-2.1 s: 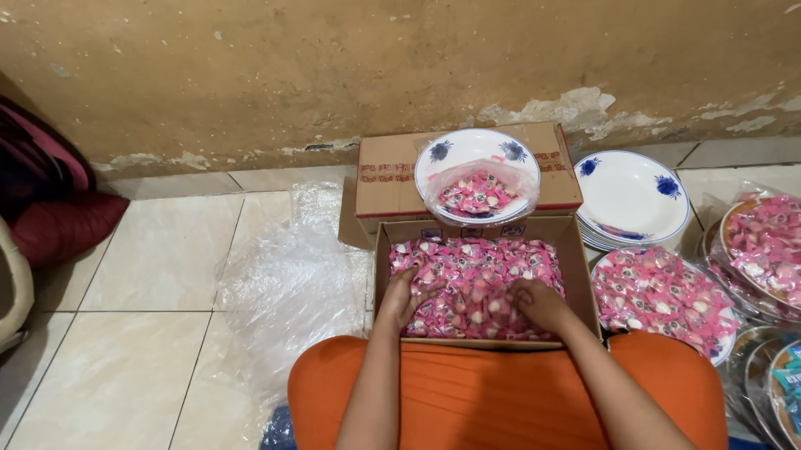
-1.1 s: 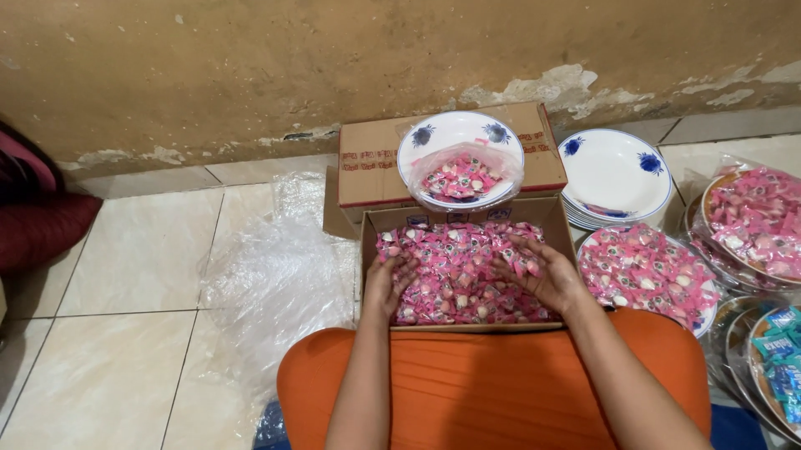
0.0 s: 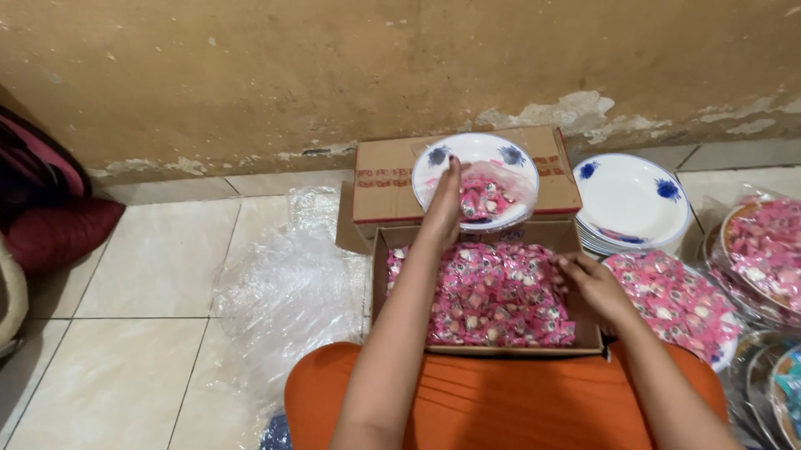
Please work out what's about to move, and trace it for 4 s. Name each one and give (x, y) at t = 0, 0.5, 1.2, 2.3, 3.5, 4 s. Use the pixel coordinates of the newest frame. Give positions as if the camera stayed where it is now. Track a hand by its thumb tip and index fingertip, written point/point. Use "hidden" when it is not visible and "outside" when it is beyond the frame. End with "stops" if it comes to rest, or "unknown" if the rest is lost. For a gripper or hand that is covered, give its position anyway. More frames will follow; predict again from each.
handful of pink wrapped candies: hidden hidden (530, 288) (471, 197) hidden hidden
handful of pink wrapped candies: hidden hidden (422, 292) (407, 283) (466, 201) hidden
left hand: (450, 159)/(466, 167) (443, 313)/(432, 286) (418, 279)/(419, 266) (402, 264)/(403, 266) (482, 211)/(477, 184) (446, 314)/(435, 286)
right hand: (557, 264)/(550, 264) (521, 306)/(519, 280) (528, 275)/(521, 261) (479, 206)/(464, 192) (560, 258)/(552, 254) (500, 320)/(498, 287)

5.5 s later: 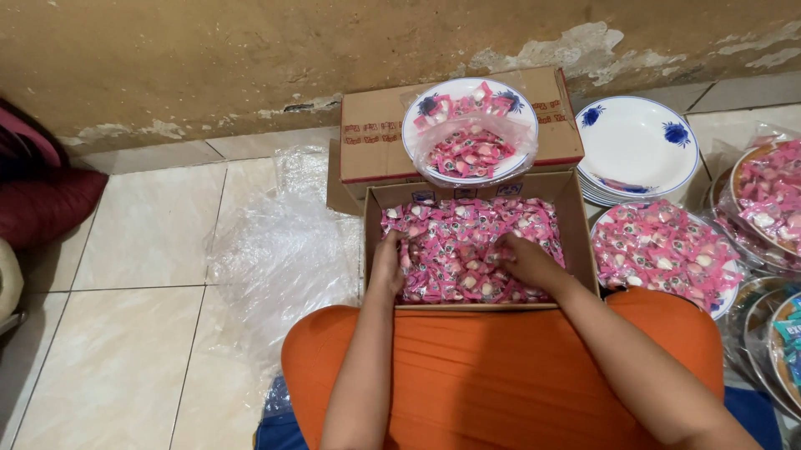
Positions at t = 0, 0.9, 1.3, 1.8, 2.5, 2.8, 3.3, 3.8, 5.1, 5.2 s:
handful of pink wrapped candies: (498, 256) (512, 226) (478, 152) (461, 154) hidden hidden hidden hidden hidden hidden
handful of pink wrapped candies: hidden hidden hidden hidden hidden hidden hidden (541, 247) (557, 235) (558, 234)
left hand: (406, 233)/(408, 238) (389, 230)/(394, 231) (394, 227)/(400, 227) (392, 226)/(398, 227) (502, 165)/(498, 139) (440, 234)/(440, 220) (421, 269)/(420, 258) (407, 244)/(413, 223) (414, 242)/(416, 244) (407, 227)/(416, 231)
right hand: (499, 266)/(495, 248) (546, 198)/(512, 195) (491, 165)/(471, 154) (457, 148)/(458, 144) (551, 234)/(543, 235) (544, 244)/(533, 234) (523, 275)/(507, 257) (552, 225)/(543, 219) (577, 201)/(554, 215) (581, 201)/(552, 215)

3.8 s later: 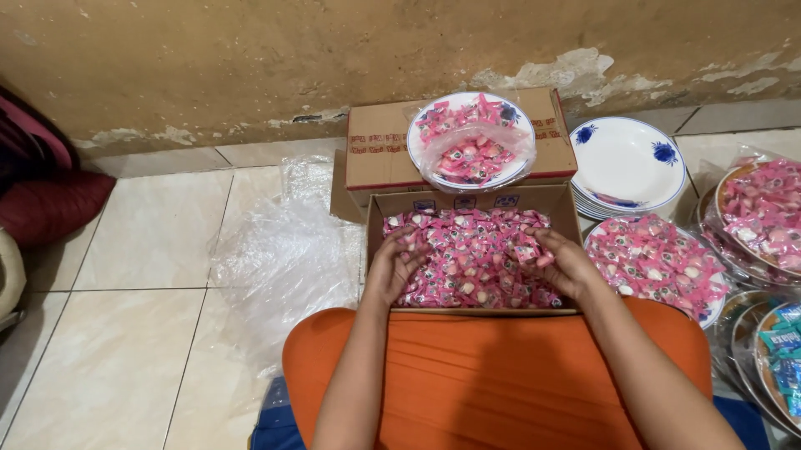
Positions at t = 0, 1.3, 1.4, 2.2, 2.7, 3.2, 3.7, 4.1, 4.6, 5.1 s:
handful of pink wrapped candies: (531, 254) (545, 242) (546, 241) (468, 157) hidden hidden hidden hidden hidden hidden
handful of pink wrapped candies: (408, 254) (406, 258) (407, 258) (399, 251) (400, 249) (436, 213) hidden hidden hidden hidden
left hand: (406, 246)/(411, 228) (412, 245)/(414, 248) (406, 230)/(414, 236) (395, 233)/(392, 231) (391, 232)/(398, 229) (439, 190)/(446, 194) (430, 195)/(434, 200) (424, 292)/(422, 269) (399, 250)/(405, 248) (400, 243)/(403, 239)
right hand: (541, 233)/(533, 228) (564, 210)/(543, 223) (567, 210)/(541, 223) (459, 177)/(458, 142) (442, 172)/(453, 165) (537, 220)/(533, 212) (530, 259)/(524, 250) (495, 297)/(478, 281) (516, 249)/(517, 224) (528, 236)/(521, 223)

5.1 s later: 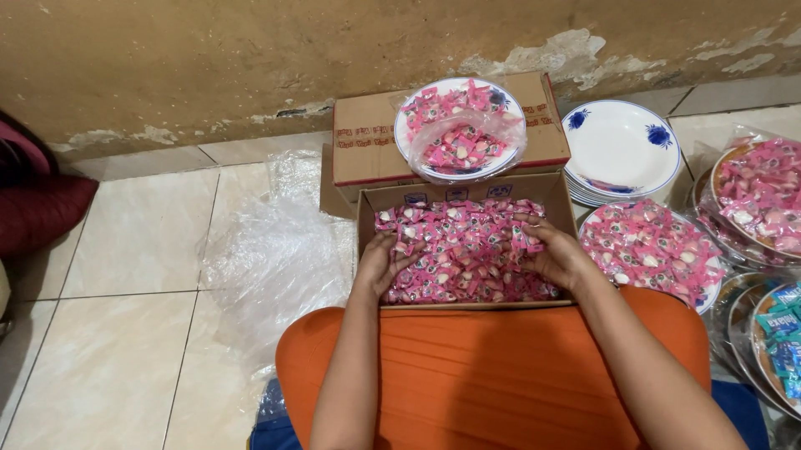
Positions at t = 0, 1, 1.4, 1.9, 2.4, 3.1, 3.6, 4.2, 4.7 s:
handful of pink wrapped candies: (526, 243) (464, 148) hidden hidden hidden hidden hidden hidden hidden
handful of pink wrapped candies: (400, 252) (397, 243) (396, 244) (444, 155) hidden hidden hidden hidden hidden
handful of pink wrapped candies: hidden hidden hidden hidden hidden (526, 240) (536, 229) (496, 146) hidden
handful of pink wrapped candies: hidden hidden hidden hidden hidden (402, 253) (399, 248) (395, 253) (422, 230)
left hand: (393, 237)/(396, 233) (388, 231)/(386, 229) (389, 233)/(387, 229) (426, 125)/(431, 132) (420, 247)/(408, 240) (401, 240)/(401, 233) (392, 227)/(393, 229) (391, 225)/(391, 226) (429, 211)/(432, 197)
right hand: (524, 226)/(516, 213) (438, 186)/(444, 158) (443, 158)/(443, 151) (532, 218)/(522, 219) (508, 262)/(498, 234) (522, 236)/(518, 219) (551, 204)/(535, 206) (490, 146)/(493, 124) (542, 207)/(533, 197)

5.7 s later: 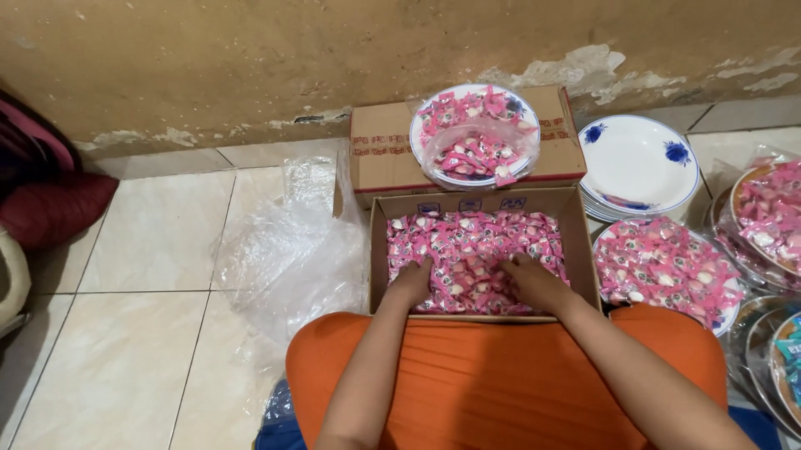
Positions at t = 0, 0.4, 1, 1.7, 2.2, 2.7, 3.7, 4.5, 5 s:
handful of pink wrapped candies: hidden (531, 247) (530, 245) (483, 156) hidden hidden hidden hidden hidden
handful of pink wrapped candies: hidden (415, 258) (410, 255) (409, 249) (410, 252) (413, 247) (452, 147) hidden hidden
handful of pink wrapped candies: hidden hidden hidden hidden hidden hidden hidden (509, 266) (538, 243)
left hand: (427, 293)/(430, 262) (414, 245)/(415, 233) (410, 237)/(404, 234) (401, 235)/(396, 236) (403, 232)/(399, 233) (408, 229)/(403, 229) (407, 115)/(434, 132) (417, 285)/(420, 262) (391, 235)/(406, 233)
right hand: (511, 286)/(497, 269) (530, 233)/(525, 229) (552, 212)/(528, 216) (457, 179)/(467, 157) (445, 166)/(444, 159) (445, 180)/(445, 171) (541, 243)/(532, 235) (518, 277)/(510, 265) (547, 227)/(537, 224)

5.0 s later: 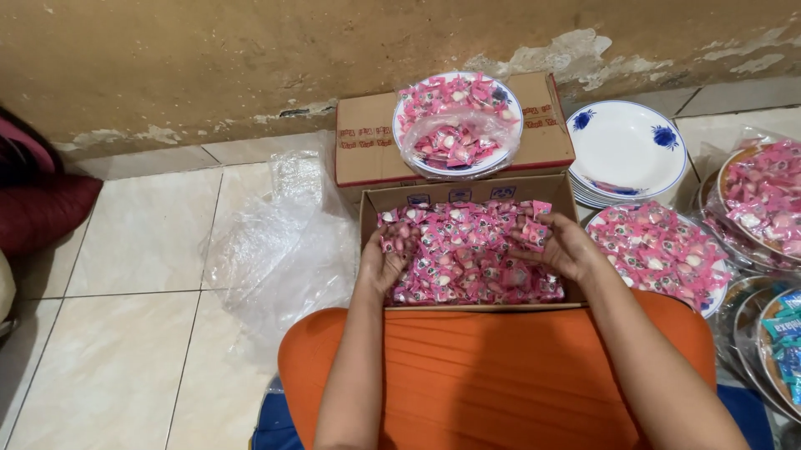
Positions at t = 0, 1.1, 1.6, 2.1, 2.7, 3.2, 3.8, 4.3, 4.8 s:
handful of pink wrapped candies: (532, 233) (453, 148) hidden hidden hidden hidden hidden hidden hidden
handful of pink wrapped candies: (396, 241) (398, 236) (402, 237) (435, 150) hidden hidden hidden hidden hidden
handful of pink wrapped candies: hidden hidden hidden hidden hidden (521, 236) (532, 230) (531, 202) (442, 146)
left hand: (385, 228)/(400, 225) (385, 223)/(395, 224) (387, 225)/(398, 227) (413, 124)/(419, 129) (424, 287)/(409, 258) (405, 248)/(413, 242) (384, 222)/(403, 219) (386, 222)/(402, 219) (383, 219)/(395, 216)
right hand: (541, 217)/(531, 213) (447, 165)/(444, 151) (442, 158)/(435, 161) (587, 186)/(546, 197) (501, 280)/(497, 247) (513, 249)/(507, 237) (544, 211)/(533, 215) (529, 202)/(527, 186) (462, 159)/(434, 147)

